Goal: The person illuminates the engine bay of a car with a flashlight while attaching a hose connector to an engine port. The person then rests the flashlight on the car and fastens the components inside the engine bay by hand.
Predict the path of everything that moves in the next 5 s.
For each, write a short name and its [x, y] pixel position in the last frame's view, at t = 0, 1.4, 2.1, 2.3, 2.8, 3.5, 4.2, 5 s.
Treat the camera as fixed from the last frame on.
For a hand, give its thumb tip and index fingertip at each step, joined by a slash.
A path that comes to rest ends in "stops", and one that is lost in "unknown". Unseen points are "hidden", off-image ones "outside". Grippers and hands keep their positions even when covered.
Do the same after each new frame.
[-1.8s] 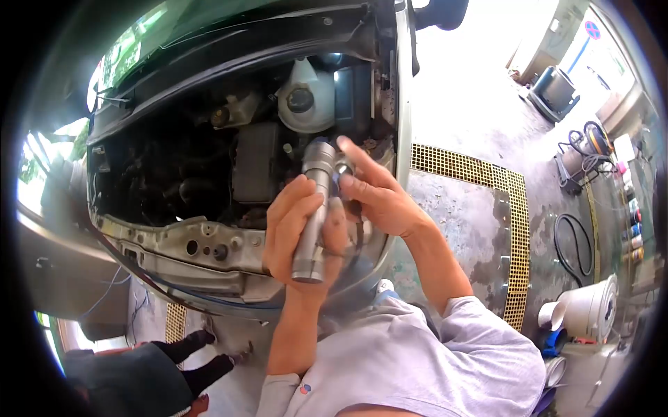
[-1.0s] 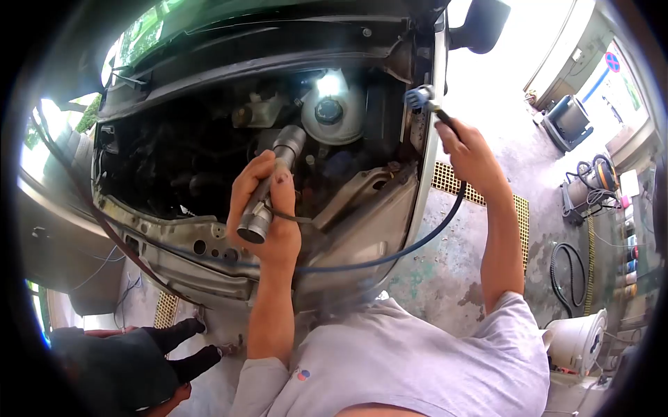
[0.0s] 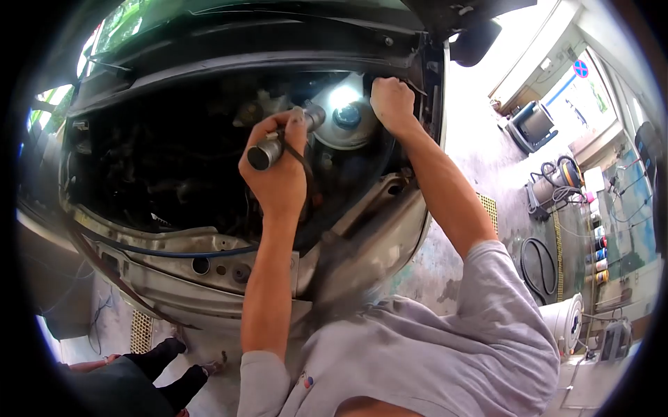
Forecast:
silver metal flashlight: [285, 137] [321, 118] [319, 118] [309, 121] [307, 125] [317, 119] [345, 122] [381, 160]
blue hose with connector: [318, 221] [347, 214] [350, 222] [342, 211] [352, 198] [336, 204] [334, 214] [324, 194]
left hand: [295, 118]/[293, 118] [331, 65]/[332, 71] [316, 71]/[317, 72] [301, 80]/[300, 85] [312, 78]/[312, 83] [305, 86]/[304, 90] [308, 96]/[310, 94] [328, 87]/[328, 76]
right hand: [380, 90]/[382, 94] [368, 92]/[357, 75] [410, 138]/[403, 143] [401, 119]/[398, 130] [407, 128]/[418, 123] [315, 137]/[316, 137] [361, 141]/[364, 123] [384, 175]/[386, 160]

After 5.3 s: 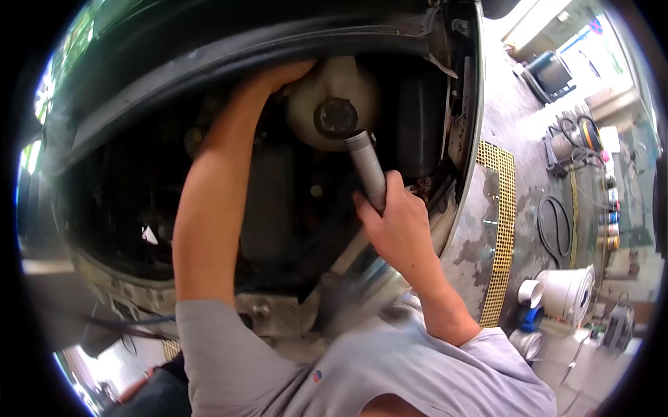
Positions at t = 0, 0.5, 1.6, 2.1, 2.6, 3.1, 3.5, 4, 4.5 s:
silver metal flashlight: [371, 175] [356, 147] [466, 126] [423, 126] [480, 143] [508, 152] [506, 148] [502, 155] [489, 145]
blue hose with connector: [308, 246] [309, 243] [337, 243] [354, 231] [373, 238] [395, 249] [399, 237] [401, 252] [401, 256]
left hand: [317, 54]/[317, 42] [336, 39]/[338, 32] [331, 42]/[332, 32] [312, 44]/[311, 34] [303, 47]/[301, 36] [299, 50]/[297, 38] [299, 52]/[297, 40] [296, 55]/[293, 42] [300, 59]/[292, 46]
right hand: [360, 198]/[382, 193] [354, 182]/[375, 159] [406, 122]/[426, 125] [400, 146]/[404, 137] [424, 159]/[448, 149] [462, 168]/[479, 167] [458, 163]/[477, 160] [456, 166]/[471, 159] [448, 165]/[457, 146]

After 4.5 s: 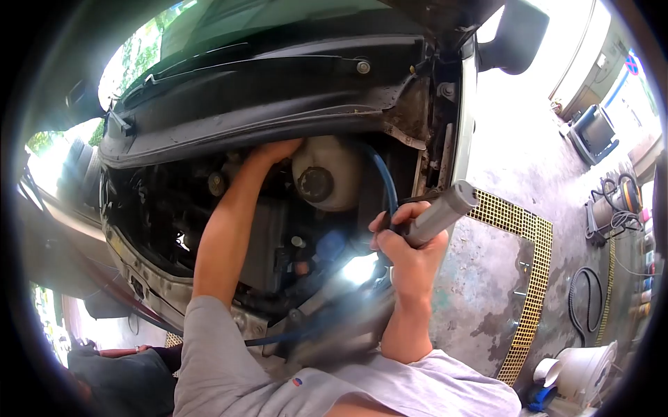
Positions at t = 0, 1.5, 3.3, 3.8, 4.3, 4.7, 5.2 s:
silver metal flashlight: [433, 220] [406, 205] [419, 175] [354, 193] [322, 209] [309, 225] [304, 208]
blue hose with connector: [347, 310] [328, 291] [339, 269] [339, 272] [334, 278] [329, 286] [326, 283]
left hand: [305, 127]/[302, 115] [270, 151]/[268, 142] [283, 133]/[286, 126] [285, 138]/[287, 131] [287, 116]/[290, 121] [287, 109]/[292, 116] [281, 114]/[288, 122]
right hand: [380, 237]/[395, 220] [380, 229]/[382, 208] [375, 148]/[374, 141] [307, 191]/[312, 167] [290, 198]/[286, 175] [283, 206]/[272, 192] [276, 194]/[277, 169]

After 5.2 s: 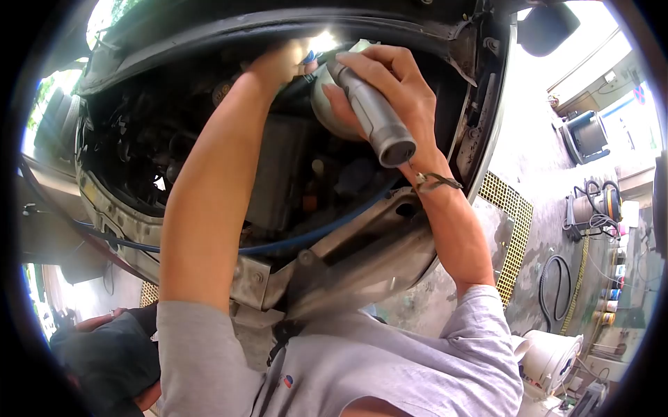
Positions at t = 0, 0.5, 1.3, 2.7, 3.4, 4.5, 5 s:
silver metal flashlight: [369, 109] [373, 98] [395, 109] [373, 123] [342, 142] [376, 206] [357, 183]
blue hose with connector: [339, 222] [337, 223] [332, 226] [319, 226] [308, 227] [267, 236] [251, 237]
left hand: [315, 28]/[319, 39] [318, 34]/[322, 44] [332, 34]/[325, 34] [326, 54]/[326, 35] [333, 47]/[339, 29] [319, 62]/[311, 50] [312, 61]/[314, 38]
right hand: [333, 90]/[347, 57] [339, 79]/[355, 55] [353, 89]/[367, 69] [348, 108]/[359, 86] [338, 147]/[350, 121] [365, 185]/[382, 157] [365, 180]/[382, 161]

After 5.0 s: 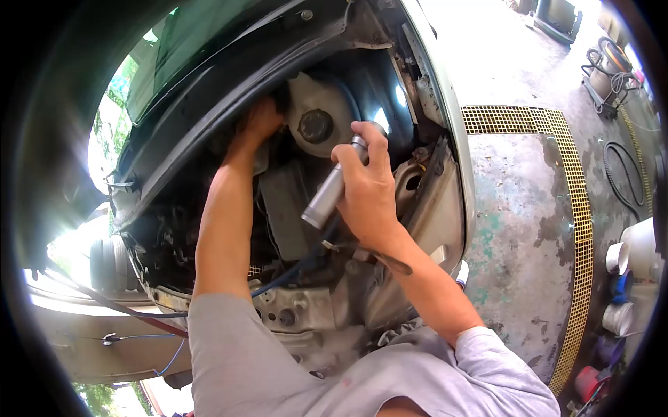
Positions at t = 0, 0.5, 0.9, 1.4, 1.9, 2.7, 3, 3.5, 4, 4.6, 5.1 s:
silver metal flashlight: [336, 182] [365, 167] [366, 173] [367, 171] [365, 171] [415, 209] [441, 246] [315, 324] [303, 319] [367, 301] [374, 284]
blue hose with connector: [297, 269] [319, 254] [320, 266] [322, 262] [327, 255] [362, 260] [350, 305] [271, 236] [237, 230] [302, 217] [337, 201]
left hand: [279, 115]/[269, 97] [278, 117]/[268, 99] [277, 110]/[266, 91] [280, 111]/[272, 84] [272, 109]/[289, 102] [290, 91]/[286, 83] [287, 117]/[276, 102] [322, 157]/[303, 133] [256, 145]/[247, 148] [222, 141]/[231, 138] [249, 125]/[249, 135]
right hand: [345, 177]/[340, 155] [360, 153]/[354, 142] [358, 167]/[355, 153] [363, 168]/[357, 153] [355, 164]/[348, 152] [398, 164]/[409, 176] [399, 197]/[414, 218] [320, 364]/[315, 381] [303, 326]/[294, 323] [358, 308]/[349, 301] [370, 280]/[361, 269]

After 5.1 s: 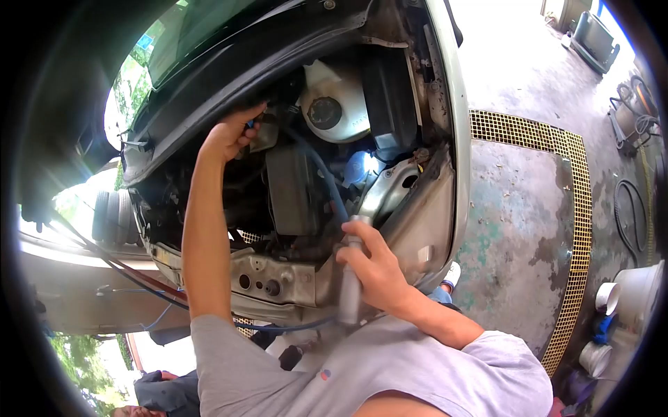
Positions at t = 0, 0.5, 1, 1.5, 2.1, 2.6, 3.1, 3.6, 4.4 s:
silver metal flashlight: [353, 271] [330, 237] [337, 204] [335, 199] [321, 149] [282, 155] [269, 154] [288, 156] [293, 154]
blue hose with connector: [333, 188] [331, 160] [332, 154] [330, 150] [326, 230] [297, 231] [283, 110] [302, 115] [312, 104]
left hand: [262, 104]/[261, 112] [287, 89]/[272, 80] [281, 89]/[280, 102] [277, 86]/[279, 97] [287, 99]/[287, 98] [291, 95]/[276, 92] [287, 103]/[277, 96] [290, 100]/[281, 91] [295, 94]/[287, 80]
right hand: [351, 266]/[343, 255] [338, 234]/[331, 218] [343, 217]/[339, 189] [336, 191]/[338, 170] [322, 143]/[324, 125] [286, 154]/[284, 136] [271, 151]/[269, 134] [292, 154]/[289, 137] [295, 152]/[293, 140]

